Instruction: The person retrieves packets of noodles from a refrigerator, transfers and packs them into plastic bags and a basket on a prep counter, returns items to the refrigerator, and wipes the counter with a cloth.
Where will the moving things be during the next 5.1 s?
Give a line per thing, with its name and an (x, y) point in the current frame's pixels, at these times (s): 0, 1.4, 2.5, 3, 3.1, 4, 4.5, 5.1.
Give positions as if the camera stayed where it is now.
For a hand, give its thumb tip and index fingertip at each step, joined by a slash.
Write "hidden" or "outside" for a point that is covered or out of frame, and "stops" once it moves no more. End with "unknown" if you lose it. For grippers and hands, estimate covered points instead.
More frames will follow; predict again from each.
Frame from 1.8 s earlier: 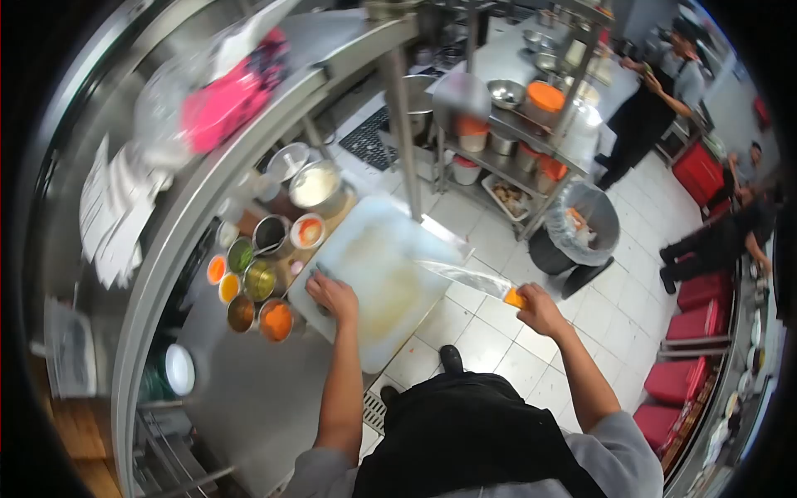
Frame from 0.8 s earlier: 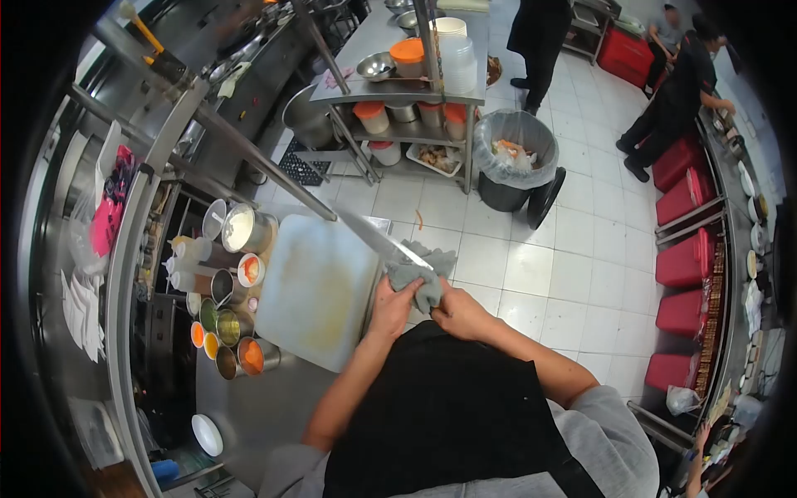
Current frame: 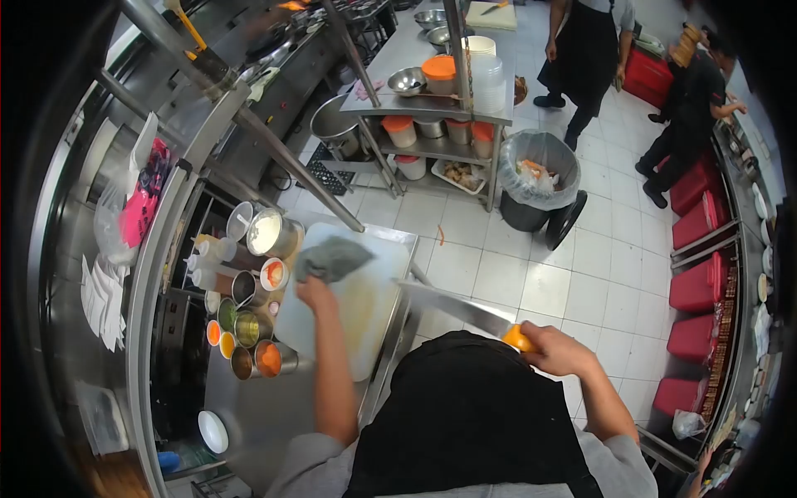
large knife with orange handle: (467, 314) (343, 275) (340, 328) (340, 328) (340, 328) hidden hidden hidden
gray wiping cloth: (333, 260) (306, 411) stops
left hand: (306, 262)/(306, 258) (354, 368)/(337, 348) (365, 439)/(367, 429) (385, 449)/(383, 437) (410, 459)/(407, 447) outside outside outside
right hand: (525, 357)/(526, 336) (377, 299)/(378, 287) (397, 468)/(399, 452) (435, 495)/(439, 481) outside/(448, 486) outside outside outside

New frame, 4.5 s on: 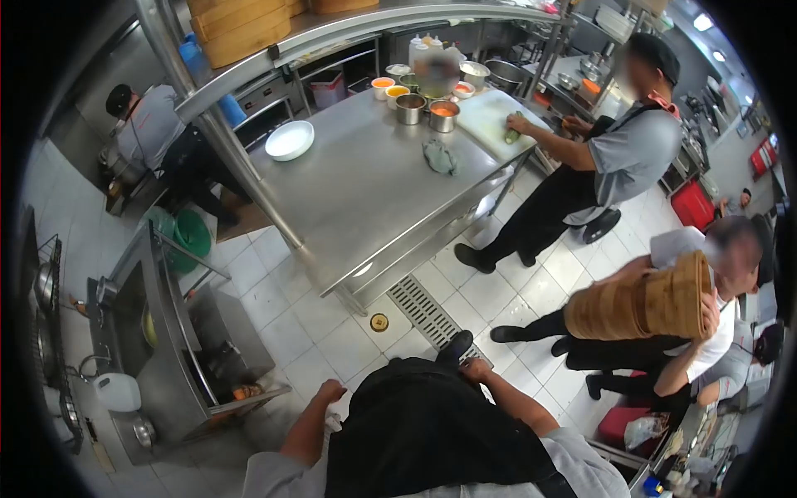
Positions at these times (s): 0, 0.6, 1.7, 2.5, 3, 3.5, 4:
left hand: (348, 392)/(338, 392) (378, 378)/(375, 379) (379, 431)/(372, 430) (341, 428)/(341, 424) (326, 428)/(326, 428) (310, 400)/(315, 398) (221, 174)/(219, 157)
right hand: (457, 370)/(460, 368) (453, 385)/(452, 380) (477, 421)/(477, 419) (444, 425)/(448, 423) (437, 440)/(442, 436) (512, 441)/(507, 436) (488, 452)/(489, 453)

